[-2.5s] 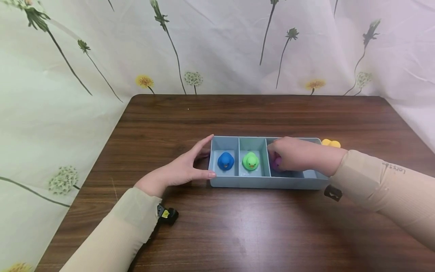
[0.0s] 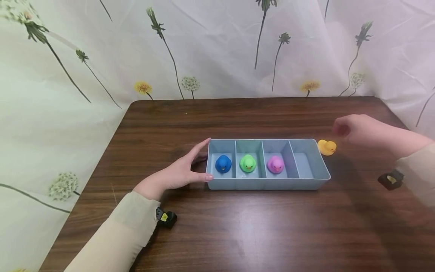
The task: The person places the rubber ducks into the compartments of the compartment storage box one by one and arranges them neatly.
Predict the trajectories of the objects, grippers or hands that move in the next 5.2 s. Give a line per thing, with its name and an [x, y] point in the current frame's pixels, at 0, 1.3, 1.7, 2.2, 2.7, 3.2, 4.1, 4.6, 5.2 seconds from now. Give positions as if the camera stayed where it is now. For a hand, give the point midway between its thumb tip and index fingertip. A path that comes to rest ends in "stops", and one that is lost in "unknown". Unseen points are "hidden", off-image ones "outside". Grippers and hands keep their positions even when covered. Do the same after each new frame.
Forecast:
yellow rubber duck: [327, 148] [326, 148] [327, 149] [326, 148] [328, 146] [329, 143] [329, 138] [324, 136] [315, 140]
right hand: [329, 139] [319, 149] [321, 149] [319, 149] [320, 147] [321, 144] [321, 139] [316, 137] [308, 141]

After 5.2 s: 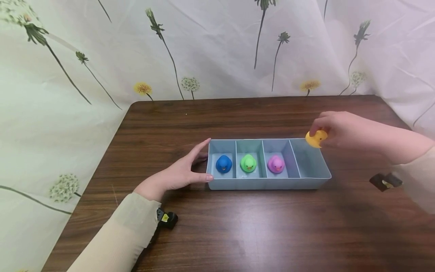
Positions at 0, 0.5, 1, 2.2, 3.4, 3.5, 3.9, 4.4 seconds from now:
yellow rubber duck: [315, 138] [312, 141] [309, 145] [305, 155] [305, 158] stops
right hand: [308, 140] [304, 144] [301, 148] [296, 158] [295, 162] stops

